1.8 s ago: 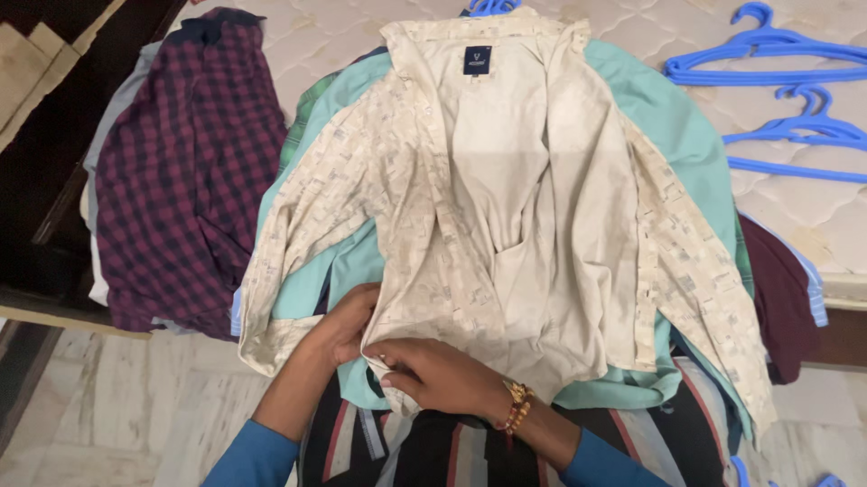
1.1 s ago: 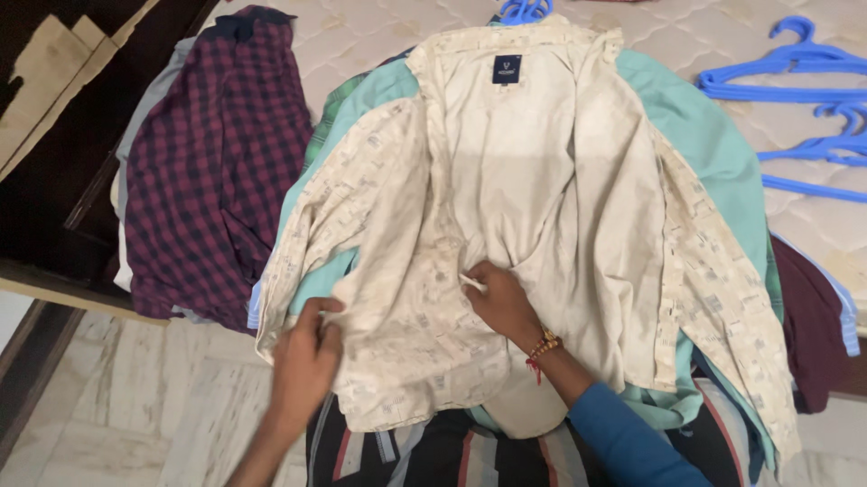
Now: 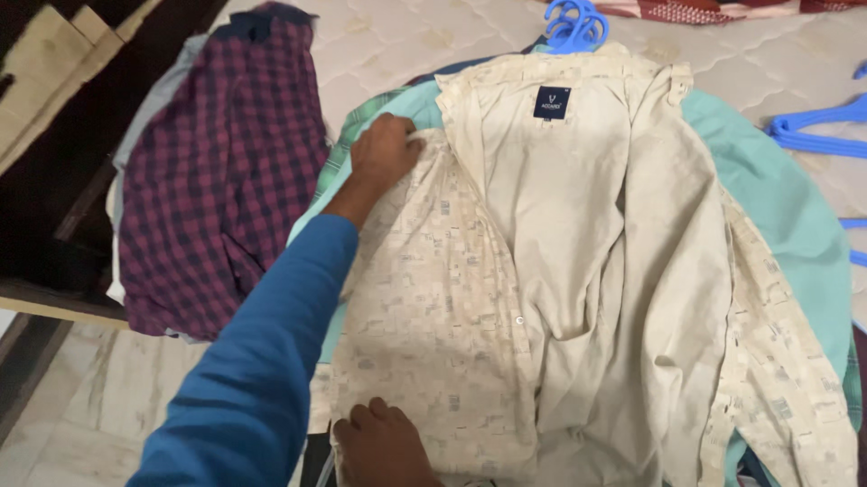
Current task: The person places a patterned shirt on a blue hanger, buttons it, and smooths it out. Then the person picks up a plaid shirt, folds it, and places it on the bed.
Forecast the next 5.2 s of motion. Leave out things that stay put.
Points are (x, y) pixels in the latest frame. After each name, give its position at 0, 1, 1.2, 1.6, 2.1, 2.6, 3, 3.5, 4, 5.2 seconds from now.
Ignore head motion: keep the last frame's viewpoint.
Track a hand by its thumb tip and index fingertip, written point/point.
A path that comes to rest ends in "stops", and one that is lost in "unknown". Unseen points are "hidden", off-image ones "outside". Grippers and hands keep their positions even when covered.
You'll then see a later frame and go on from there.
cream patterned shirt: (542, 281) (523, 283) (520, 290) (546, 312) (543, 324) (507, 299) (500, 291) (520, 284) (525, 282) (558, 290)
left hand: (424, 143)/(413, 135) (414, 175)/(421, 140) (452, 217)/(463, 182) (592, 294)/(609, 253) (717, 270)/(670, 225) (480, 210)/(465, 198) (548, 274)/(544, 235) (479, 239)/(473, 229) (511, 272)/(492, 266) (772, 86)/(765, 82)
right hand: (337, 445)/(343, 439) (452, 343)/(448, 327) (593, 325)/(601, 305) (739, 389)/(782, 393) (629, 374)/(637, 347) (474, 451)/(462, 427) (598, 401)/(612, 397) (683, 437)/(696, 412) (743, 466)/(759, 462) outside

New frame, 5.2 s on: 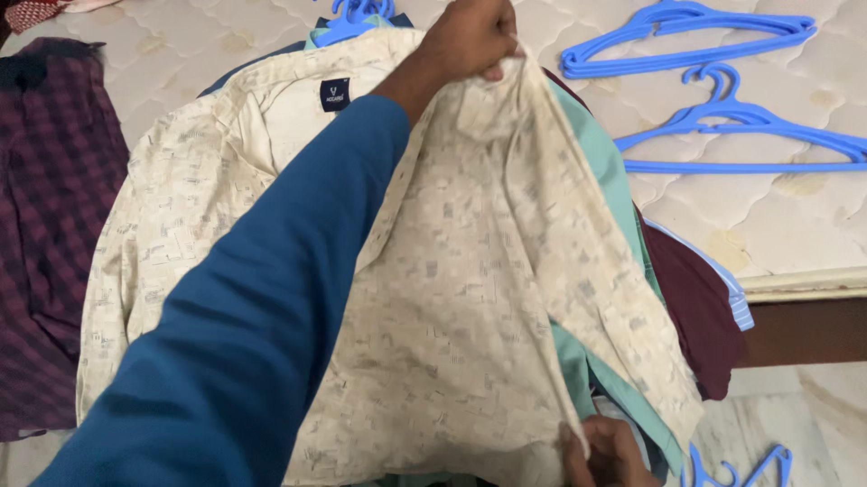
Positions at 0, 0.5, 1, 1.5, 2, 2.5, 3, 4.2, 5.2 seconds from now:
cream patterned shirt: (386, 271) (405, 269) (390, 274) (405, 276) (411, 268) (416, 267) (426, 266) (410, 269) (352, 253)
left hand: (512, 42)/(506, 40) (504, 38)/(494, 40) (431, 99)/(424, 59) (337, 243)/(325, 212) (331, 313)/(326, 286) (355, 318)/(342, 292) (341, 333)/(328, 295) (348, 303)/(352, 293) (632, 160)/(606, 107)
right hand: (569, 426)/(576, 420) (596, 451)/(606, 421) (612, 420)/(620, 386) (442, 341)/(452, 300) (436, 325)/(440, 308) (696, 290)/(709, 253) (489, 326)/(506, 279) (513, 325)/(520, 281) (605, 234)/(596, 211)

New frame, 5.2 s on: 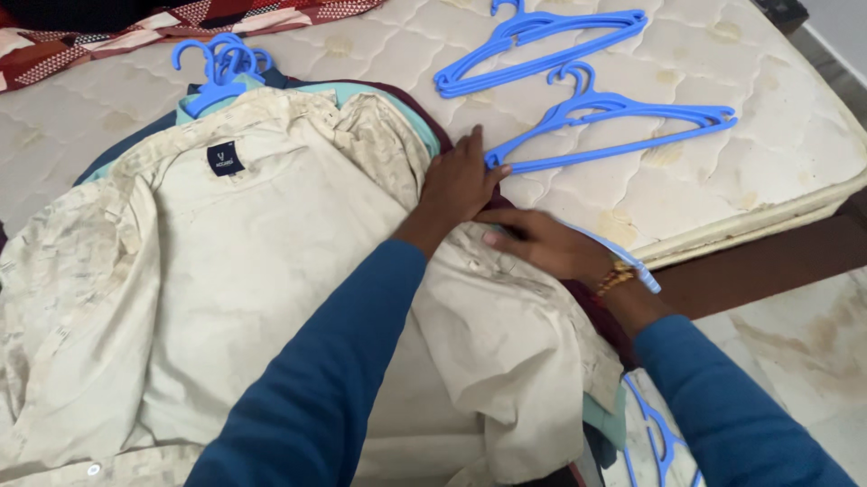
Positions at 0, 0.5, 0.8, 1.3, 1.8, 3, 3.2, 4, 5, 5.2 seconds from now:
blue plastic hanger: (534, 30) (534, 30) (534, 30) (534, 30) (534, 30) (558, 7) outside (446, 64) (357, 212) (347, 215)
left hand: (508, 169)/(476, 126) (510, 180)/(472, 118) (487, 192)/(461, 134) (484, 198)/(467, 203) (519, 146)/(484, 114) (503, 69)/(494, 68) (512, 53)/(501, 49) (338, 224)/(329, 206) (245, 344)/(238, 328) (218, 339)/(194, 313)
right hand: (488, 241)/(483, 221) (544, 213)/(558, 195) (549, 219)/(559, 200) (552, 224)/(565, 205) (548, 228)/(563, 203) (552, 236)/(563, 197) (553, 236)/(564, 197) (576, 224)/(562, 202) (411, 290)/(405, 272) (397, 294)/(405, 279)

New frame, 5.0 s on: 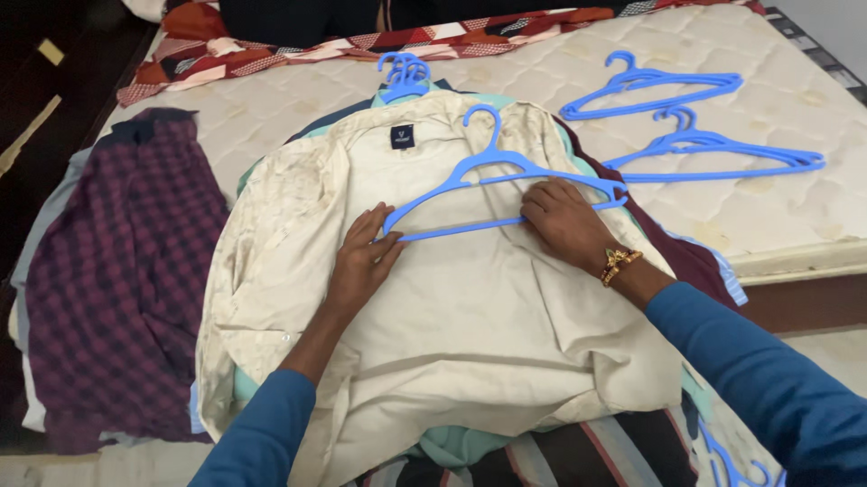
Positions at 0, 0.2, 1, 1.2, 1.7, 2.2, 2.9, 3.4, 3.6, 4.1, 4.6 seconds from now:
cream patterned shirt: (433, 284) (433, 284) (429, 288) (425, 276) (408, 266) (402, 256) (406, 253) (410, 261) (404, 258) (404, 246) (407, 246)
blue plastic hanger: (496, 165) (485, 168) (418, 155) (406, 143) (395, 151) (387, 117) (369, 115) (379, 128) (370, 129) (368, 126) (378, 117)
left hand: (401, 245)/(399, 232) (379, 241)/(369, 218) (347, 227)/(346, 210) (363, 233)/(365, 213) (355, 231)/(356, 221) (342, 195)/(342, 185) (369, 184)/(367, 153) (377, 175)/(373, 174) (364, 169)/(361, 171) (375, 174)/(364, 163) (390, 160)/(386, 132)
right hand: (527, 226)/(524, 213) (514, 229)/(521, 221) (431, 207)/(436, 204) (416, 189)/(422, 190) (416, 210)/(410, 208) (407, 175)/(398, 169) (406, 172)/(401, 150) (490, 122)/(488, 114) (478, 127)/(478, 121) (459, 94)/(469, 98) (399, 157)/(408, 146)

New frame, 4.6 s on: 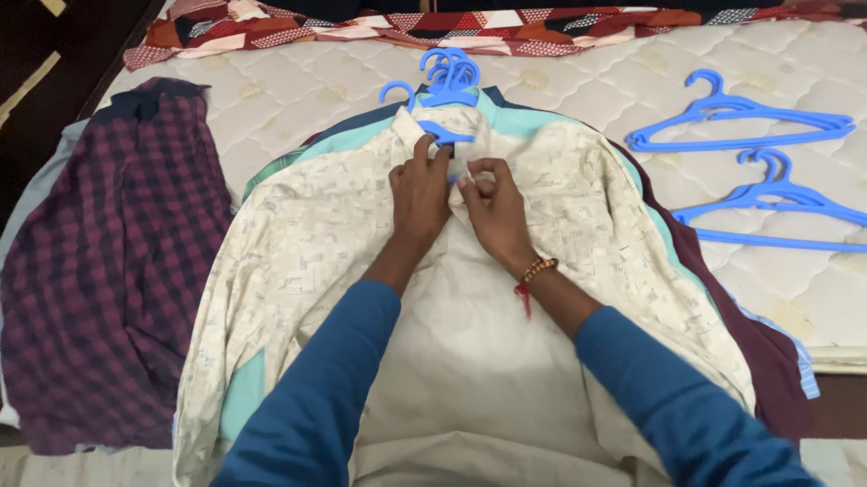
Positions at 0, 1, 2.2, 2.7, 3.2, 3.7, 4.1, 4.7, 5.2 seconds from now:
left hand: (446, 181)/(447, 147) (440, 298)/(431, 294) (444, 203)/(422, 201) (443, 201)/(429, 190) (436, 201)/(425, 197) (430, 197)/(425, 201) (440, 202)/(430, 207) (448, 204)/(445, 203) (447, 213)/(448, 208)
right hand: (460, 184)/(472, 170) (427, 209)/(459, 197) (467, 234)/(468, 224) (473, 230)/(477, 224) (471, 229)/(475, 229) (471, 233)/(475, 231) (469, 232)/(475, 233) (454, 208)/(464, 210) (454, 215)/(459, 213)

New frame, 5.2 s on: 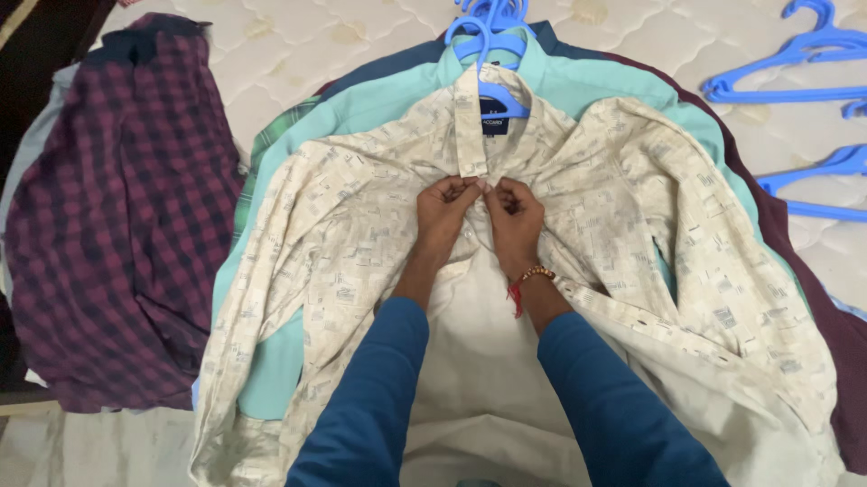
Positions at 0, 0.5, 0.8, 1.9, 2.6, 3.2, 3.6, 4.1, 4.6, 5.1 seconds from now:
cream patterned shirt: (488, 277) (485, 274) (486, 276) (486, 280) (495, 296) (499, 297) (492, 294) (492, 285) stops
left hand: (480, 188)/(480, 182) (481, 187)/(481, 182) (478, 189)/(481, 184) (477, 186)/(475, 187) (474, 269)/(471, 247) (474, 242)/(470, 226) (479, 233)/(473, 233) (475, 228)/(476, 225) (473, 229)/(474, 227) (480, 231)/(478, 228)
right hand: (487, 191)/(492, 188) (499, 187)/(493, 184) (492, 186)/(488, 184) (492, 188)/(484, 185) (487, 220)/(502, 189) (507, 247)/(510, 234) (495, 222)/(501, 220) (494, 230)/(492, 226) (494, 233)/(495, 228) (488, 230)/(486, 233)

